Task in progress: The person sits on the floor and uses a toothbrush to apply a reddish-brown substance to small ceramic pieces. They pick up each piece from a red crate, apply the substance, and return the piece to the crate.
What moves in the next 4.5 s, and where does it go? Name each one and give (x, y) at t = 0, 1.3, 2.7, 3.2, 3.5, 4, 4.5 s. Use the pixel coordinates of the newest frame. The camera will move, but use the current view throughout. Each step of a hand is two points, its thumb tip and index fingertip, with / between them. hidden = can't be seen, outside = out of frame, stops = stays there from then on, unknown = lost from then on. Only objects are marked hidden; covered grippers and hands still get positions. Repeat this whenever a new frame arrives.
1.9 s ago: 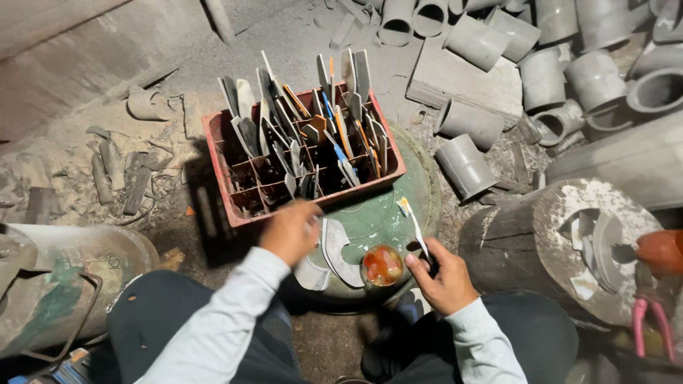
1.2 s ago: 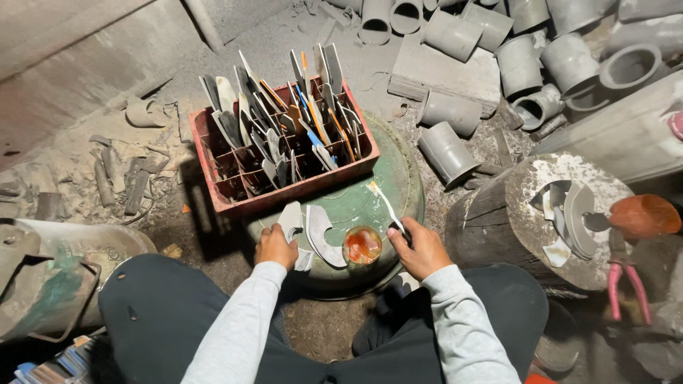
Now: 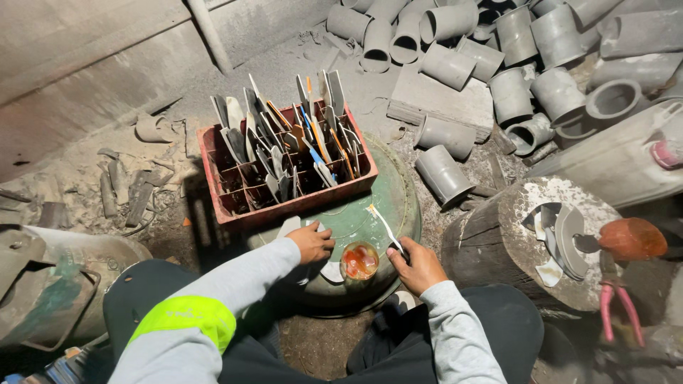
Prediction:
blue and white toothbrush: (390, 233) (380, 259) (391, 241) (376, 245) (399, 239) (382, 242) (358, 274)
pale curved flat piece: (328, 265) (329, 251) (336, 242) (344, 240) (338, 239) stops
left hand: (319, 255)/(325, 253) (315, 259)/(316, 256) (317, 237)/(340, 242) (325, 238)/(347, 244) (319, 237)/(341, 243) (316, 234)/(339, 240) (304, 225)/(344, 240)
right hand: (389, 251)/(396, 249) (393, 274)/(395, 256) (397, 263)/(399, 249) (388, 266)/(388, 252) (403, 261)/(405, 248) (398, 266)/(400, 252) (375, 287)/(370, 271)

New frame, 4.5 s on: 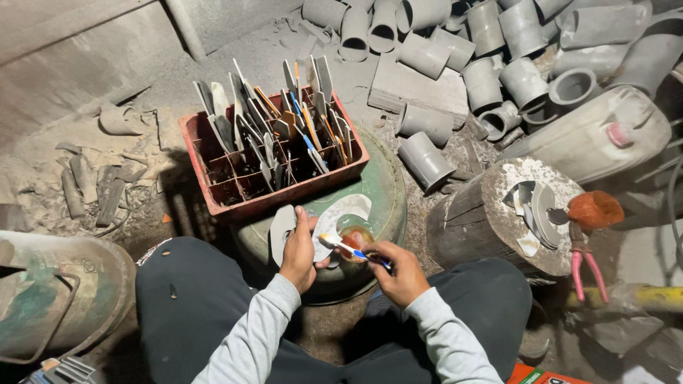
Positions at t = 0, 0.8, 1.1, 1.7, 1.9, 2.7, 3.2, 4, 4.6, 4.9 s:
blue and white toothbrush: (353, 252) (357, 227) (371, 224) (399, 220) (366, 228) (403, 219) (365, 245) (388, 280) (370, 262) (374, 259)
pale curved flat piece: (330, 221) (336, 222) (327, 214) (325, 204) (327, 207) (369, 254) (332, 233) (333, 233) (341, 238) (344, 235)
left hand: (298, 208)/(336, 221) (316, 212)/(334, 222) (306, 208)/(330, 216) (299, 205)/(327, 207) (311, 209)/(328, 196) (328, 274)/(349, 243) (300, 263)/(311, 236) (303, 263)/(311, 236) (320, 271)/(320, 245) (324, 268)/(321, 243)
right hand: (370, 263)/(364, 248) (372, 247)/(371, 234) (383, 244)/(384, 229) (391, 240)/(391, 236) (354, 252)/(351, 263) (405, 238)/(403, 242) (378, 249)/(372, 236) (405, 282)/(398, 264) (393, 266)/(388, 253) (394, 266)/(390, 253)

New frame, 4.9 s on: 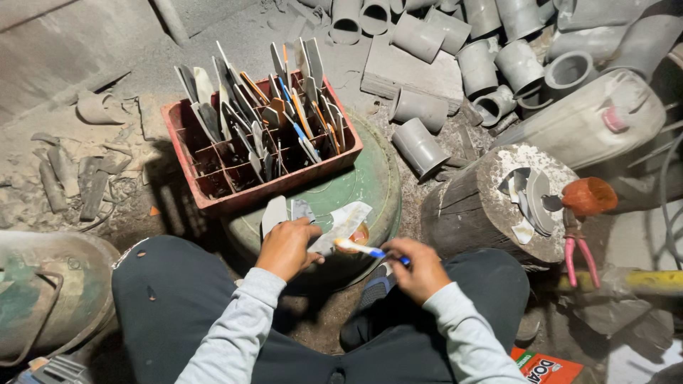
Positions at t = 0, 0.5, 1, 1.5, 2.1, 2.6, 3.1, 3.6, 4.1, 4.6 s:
blue and white toothbrush: (371, 252) (386, 222) (385, 222) (378, 230) (367, 246) (386, 234) (371, 241) (391, 226) (384, 202) (350, 183)
pale curved flat piece: (340, 227) (345, 231) (347, 233) (350, 234) (341, 223) (342, 228) (350, 238) (342, 229) (359, 243) (334, 226)
left hand: (321, 262)/(317, 236) (321, 263)/(321, 240) (325, 265)/(324, 241) (326, 266)/(327, 240) (331, 262)/(322, 236) (330, 264)/(326, 234) (326, 270)/(327, 244) (330, 265)/(325, 235) (352, 297)/(354, 266) (321, 276)/(323, 238)
right hand: (392, 259)/(388, 246) (400, 240)/(396, 228) (396, 241)/(393, 229) (396, 245)/(391, 235) (389, 253)/(387, 242) (403, 245)/(403, 233) (394, 247)/(391, 239) (405, 240)/(403, 232) (375, 236)/(361, 222) (342, 221)/(333, 210)

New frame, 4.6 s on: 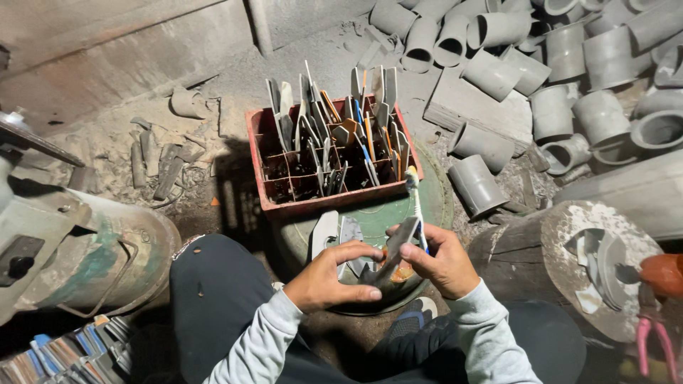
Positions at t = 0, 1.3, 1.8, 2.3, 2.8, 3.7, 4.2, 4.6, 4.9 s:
blue and white toothbrush: (417, 211) (429, 196) (423, 196) (426, 186) (387, 81) (345, 95) (338, 101) (332, 119) (331, 119)
pale curved flat piece: (394, 251) (291, 131) (294, 132) (312, 111) (358, 118) (342, 128) (341, 133) (340, 140) (337, 141)
left hand: (375, 299)/(381, 260) (296, 160)/(286, 145) (297, 159)/(289, 146) (310, 146)/(300, 130) (348, 156)/(354, 139) (310, 125)/(303, 99) (314, 132)/(310, 110) (318, 147)/(315, 131) (314, 142)/(308, 130)
right hand: (403, 248)/(394, 234) (408, 219)/(408, 200) (406, 221)/(407, 202) (404, 209)/(405, 191) (361, 124)/(364, 97) (348, 129)/(344, 113) (348, 137)/(337, 121) (351, 145)/(340, 124) (346, 146)/(340, 127)

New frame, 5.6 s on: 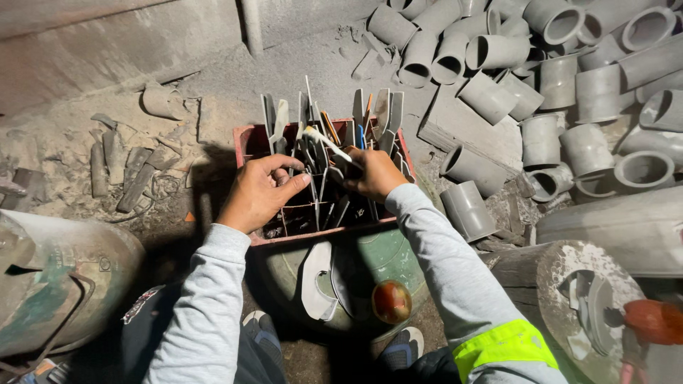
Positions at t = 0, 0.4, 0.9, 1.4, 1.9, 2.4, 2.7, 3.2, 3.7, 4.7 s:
blue and white toothbrush: (334, 148) (336, 153) (440, 186) (408, 300) (408, 300) (436, 325) (433, 332) (451, 313) (460, 311) (428, 323)
mottled gray curved flat piece: (340, 279) (340, 279) (340, 279) (342, 293) (361, 298) (367, 292) (376, 303) (397, 307) (416, 317) (416, 314)
left hand: (307, 180)/(301, 168) (317, 189)/(309, 181) (362, 264)/(368, 255) (335, 273)/(338, 272) (354, 284)/(350, 280) (354, 309)/(352, 286) (368, 311)/(373, 298) (380, 312)/(399, 315) (398, 324)/(417, 322) (397, 315)/(418, 321)
right hand: (349, 185)/(347, 161) (347, 182)/(352, 166) (450, 224)/(440, 219) (426, 320)/(426, 297) (423, 322)/(424, 300) (451, 345)/(453, 325) (448, 357)/(451, 333) (469, 340)/(466, 328) (461, 335)/(461, 323) (447, 344)/(447, 330)

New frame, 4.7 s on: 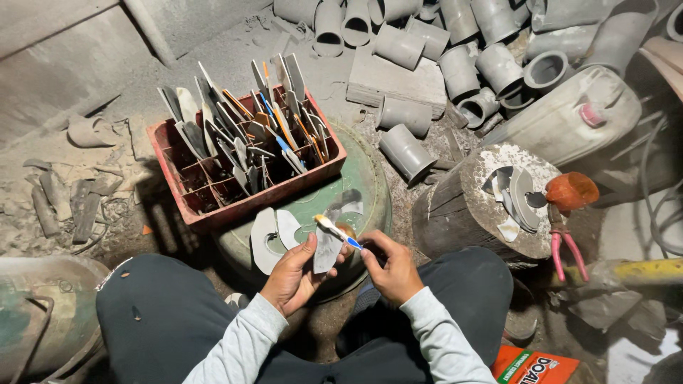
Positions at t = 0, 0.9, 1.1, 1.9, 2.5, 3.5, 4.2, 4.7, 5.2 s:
blue and white toothbrush: (345, 237) (380, 216) (360, 230) (348, 246) (360, 241) (365, 243) (382, 241) (385, 227) (391, 239)
mottled gray curved flat piece: (330, 230) (329, 225) (330, 226) (330, 228) (335, 232) (312, 210) (324, 239) (329, 241) (340, 246)
left hand: (310, 234)/(337, 238) (306, 235)/(333, 236) (307, 233)/(334, 235) (307, 237)/(335, 244) (309, 241)/(336, 250) (300, 255)/(305, 228) (308, 264)/(302, 231) (311, 267)/(310, 232) (318, 270)/(319, 235)
right hand: (365, 249)/(363, 238) (394, 235)/(394, 226) (382, 242)/(381, 232) (372, 257)/(367, 248) (381, 250)/(376, 243) (380, 250)/(379, 244) (404, 255)/(402, 248) (404, 248)/(397, 238) (420, 248)/(410, 239)

